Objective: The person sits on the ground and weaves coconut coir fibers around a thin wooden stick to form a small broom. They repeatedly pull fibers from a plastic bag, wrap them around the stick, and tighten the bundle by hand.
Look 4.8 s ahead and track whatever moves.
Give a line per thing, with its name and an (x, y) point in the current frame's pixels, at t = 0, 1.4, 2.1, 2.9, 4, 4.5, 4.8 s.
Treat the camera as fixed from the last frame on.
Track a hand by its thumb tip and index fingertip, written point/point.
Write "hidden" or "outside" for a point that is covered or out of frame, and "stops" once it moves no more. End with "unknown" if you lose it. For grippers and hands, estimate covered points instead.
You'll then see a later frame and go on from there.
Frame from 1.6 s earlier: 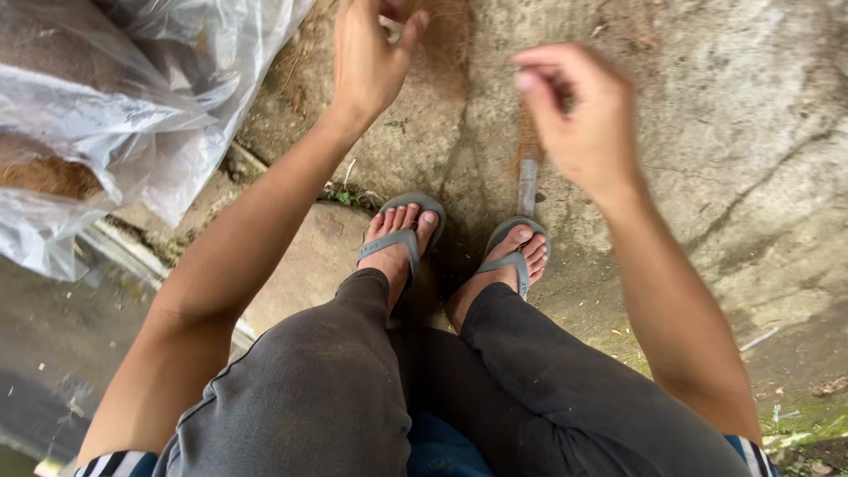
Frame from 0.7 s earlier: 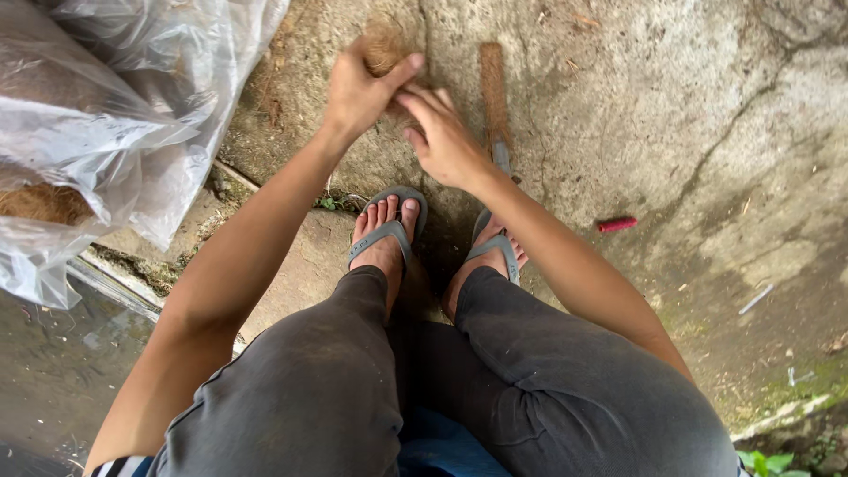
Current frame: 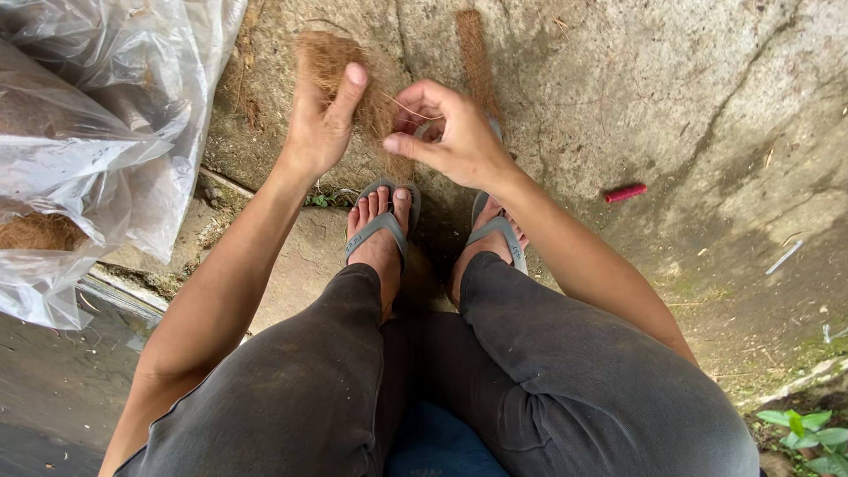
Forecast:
large clump of coir fiber: (339, 77) (355, 48) (299, 20) outside stops
small tuft of coir fiber: hidden (434, 88) outside (464, 79) (474, 39) (490, 35) (482, 48)
left hand: (355, 78)/(328, 38) (399, 57)/(396, 46) (341, 44)/outside (449, 71)/(441, 23) (453, 60)/(448, 44) (469, 68)/(464, 44) (465, 68)/(461, 45)
right hand: (387, 149)/(396, 113) (467, 60)/(468, 55) outside unknown

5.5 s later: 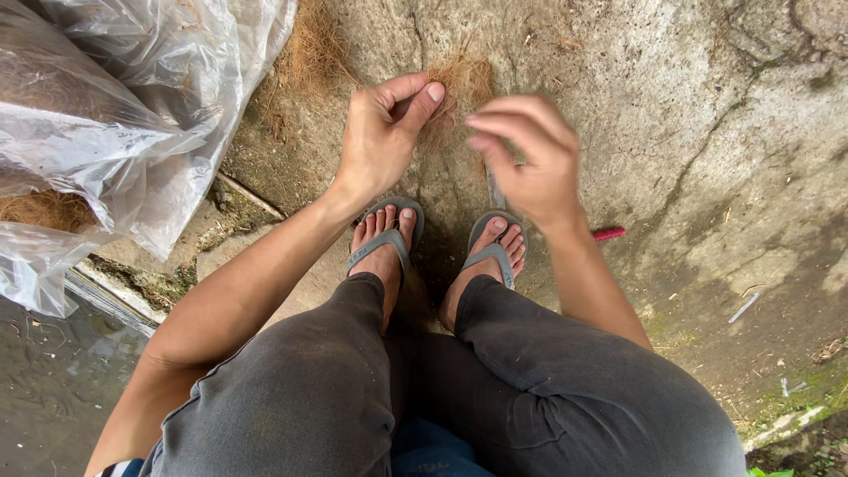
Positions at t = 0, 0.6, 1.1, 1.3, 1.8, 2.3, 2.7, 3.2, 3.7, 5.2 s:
small tuft of coir fiber: (457, 90) (486, 120) (477, 117) (476, 115) (483, 103) (479, 103) (466, 100) (485, 115) (484, 114) (452, 139)
left hand: (436, 95)/(444, 92) (478, 133)/(473, 125) (462, 111)/(465, 111) (455, 102)/(456, 98) (470, 124)/(471, 99) (463, 121)/(462, 104) (452, 115)/(447, 103) (469, 135)/(469, 114) (467, 126)/(472, 109) (455, 130)/(459, 116)
right hand: (465, 141)/(471, 123) (502, 109)/(515, 97) (476, 118)/(488, 113) (473, 118)/(487, 117) (491, 110)/(497, 104) (477, 117)/(485, 107) (541, 87)/(559, 85) (498, 113)/(508, 94) (474, 131)/(490, 110) (496, 130)/(500, 123)

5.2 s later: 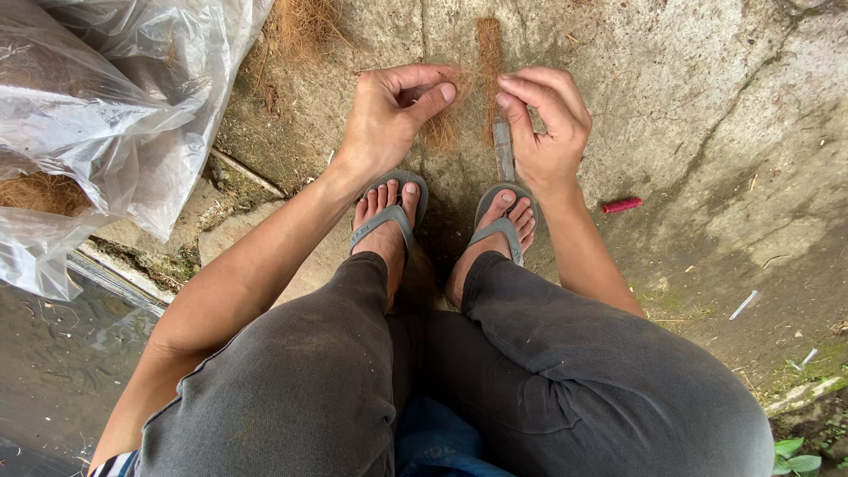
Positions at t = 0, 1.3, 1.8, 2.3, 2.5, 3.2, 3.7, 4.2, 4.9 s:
small tuft of coir fiber: (448, 103) (458, 108) (469, 111) (487, 91) (503, 78) (506, 115) (510, 105) (516, 97) (511, 96)
left hand: (450, 93)/(454, 78) (471, 93)/(463, 77) (478, 102)/(465, 93) (477, 93)/(467, 80) (483, 100)/(477, 86) (487, 116)/(480, 102) (501, 99)/(501, 90) (507, 96)/(508, 86) (500, 104)/(502, 92)
right hand: (495, 92)/(498, 84) (499, 92)/(503, 84) (486, 95)/(489, 82) (496, 93)/(502, 81) (509, 86)/(522, 51) (515, 127)/(520, 119) (508, 120)/(525, 111) (512, 111)/(536, 103) (516, 107)/(522, 93)

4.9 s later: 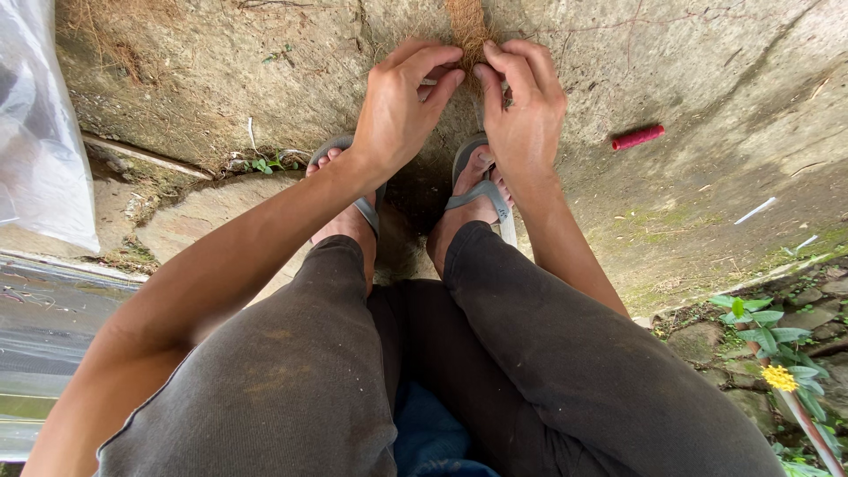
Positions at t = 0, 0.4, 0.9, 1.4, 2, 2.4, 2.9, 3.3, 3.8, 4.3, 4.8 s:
small tuft of coir fiber: (474, 56) (479, 53) (479, 49) (478, 57) (482, 64) (473, 61) (468, 60) (469, 53) (468, 52) (457, 69) (462, 70)
coir-wrapped wooden stick: (477, 87) (477, 87) (477, 87) (477, 87) (477, 87) (477, 87) (477, 87) (477, 87) (477, 87) (462, 45) (465, 47)
left hand: (459, 73)/(461, 53) (462, 71)/(470, 39) (460, 67)/(463, 56) (465, 57)/(465, 48) (465, 75)/(471, 47) (461, 63)/(463, 52) (448, 76)/(458, 44) (454, 62)/(455, 42) (451, 77)/(465, 51) (431, 79)/(437, 45) (440, 80)/(446, 48)
right hand: (483, 66)/(489, 51) (484, 68)/(504, 25) (482, 70)/(507, 34) (485, 60)/(487, 43) (488, 58)/(498, 53) (482, 64)/(480, 53) (465, 75)/(477, 51) (472, 65)/(487, 51) (474, 73)/(475, 53) (449, 75)/(475, 70) (460, 86)/(472, 72)

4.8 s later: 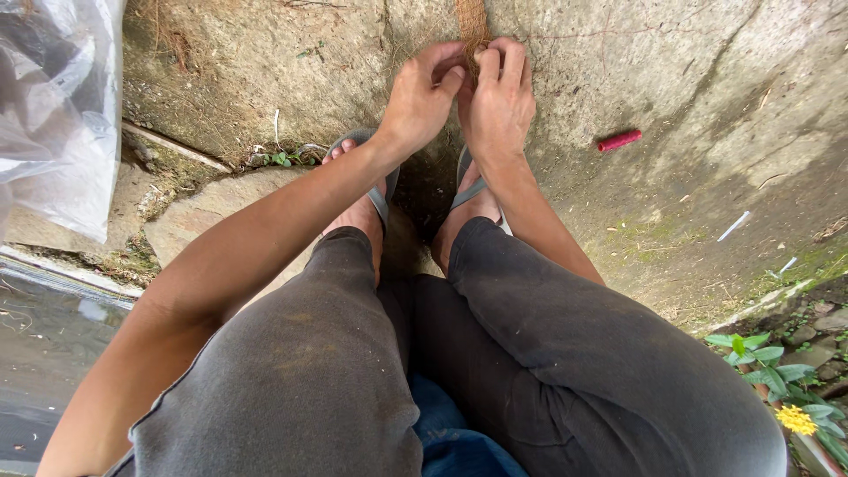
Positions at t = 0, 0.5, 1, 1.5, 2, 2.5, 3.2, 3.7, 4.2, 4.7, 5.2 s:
small tuft of coir fiber: (472, 61) (510, 71) outside hidden hidden hidden hidden hidden hidden hidden hidden
coir-wrapped wooden stick: (473, 46) (511, 76) outside hidden hidden hidden hidden (703, 72) outside outside hidden
left hand: (453, 69)/(457, 45) (489, 54)/(499, 45) outside unknown
right hand: (470, 77)/(481, 58) (502, 70)/(526, 55) outside unknown

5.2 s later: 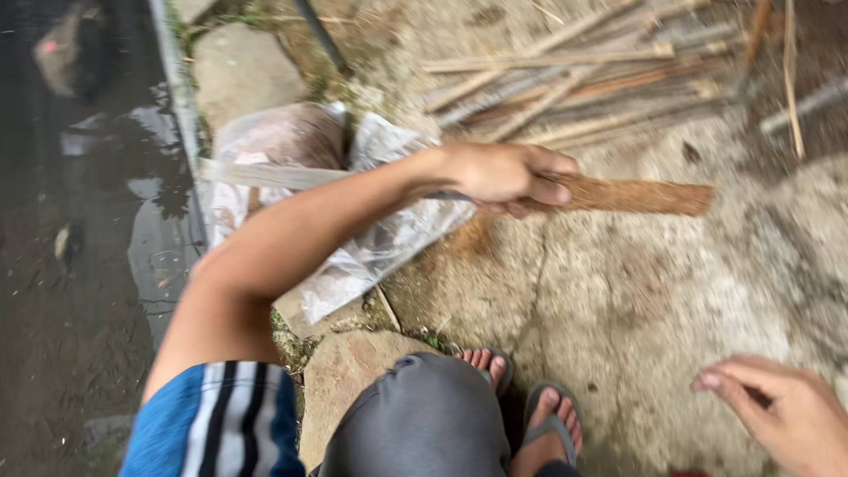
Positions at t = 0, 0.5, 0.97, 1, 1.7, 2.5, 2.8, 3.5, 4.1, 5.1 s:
coir-wrapped wooden stick: (497, 188) (660, 310) (641, 414) (640, 419) (660, 396) (668, 384) (681, 379) (698, 369) (691, 365) (725, 368)
left hand: (580, 201)/(595, 181) (693, 312)/(725, 324) (666, 423)/(667, 444) (663, 426)/(663, 447) (668, 413)/(693, 392) (658, 348)/(653, 381) (690, 349)/(684, 359) (672, 368)/(686, 354) (672, 378)/(684, 361) (715, 384)/(751, 368)
right hand: (706, 378)/(700, 369) (726, 345)/(696, 329) outside outside/(829, 425) (665, 426)/(688, 381) (689, 396)/(683, 371) (681, 388)/(686, 375) (677, 369)/(681, 353) (666, 377)/(684, 345) (689, 365)/(690, 391)

